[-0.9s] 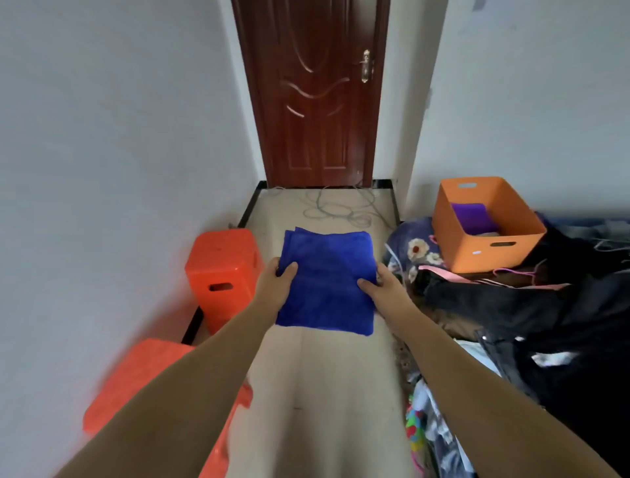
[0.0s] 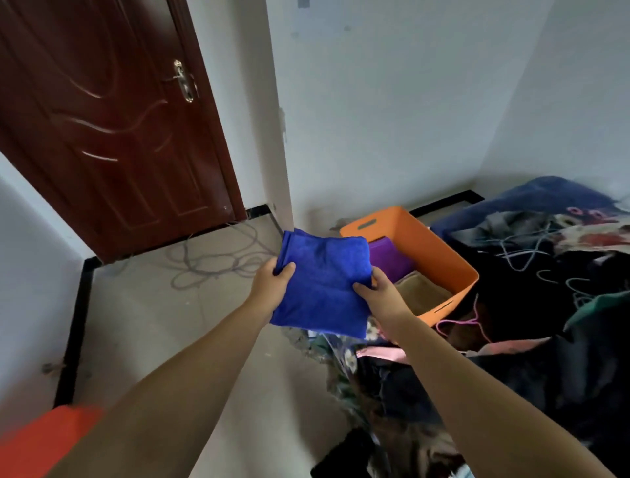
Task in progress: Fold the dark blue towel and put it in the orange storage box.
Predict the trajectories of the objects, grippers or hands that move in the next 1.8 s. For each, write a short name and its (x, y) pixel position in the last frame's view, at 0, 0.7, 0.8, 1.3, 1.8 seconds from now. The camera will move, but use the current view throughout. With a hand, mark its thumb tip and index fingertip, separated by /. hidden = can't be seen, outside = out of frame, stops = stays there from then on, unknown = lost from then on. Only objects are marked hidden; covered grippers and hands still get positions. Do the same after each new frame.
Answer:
dark blue towel: (323, 283) (388, 227) (393, 235) (384, 262) (385, 263)
left hand: (294, 259)/(295, 262) (375, 209)/(373, 213) (380, 217)/(376, 220) (375, 240)/(379, 238) (375, 264)/(383, 246)
right hand: (354, 285)/(352, 270) (405, 238)/(407, 230) (407, 246)/(410, 239) (391, 272)/(399, 278) (376, 268)/(399, 265)

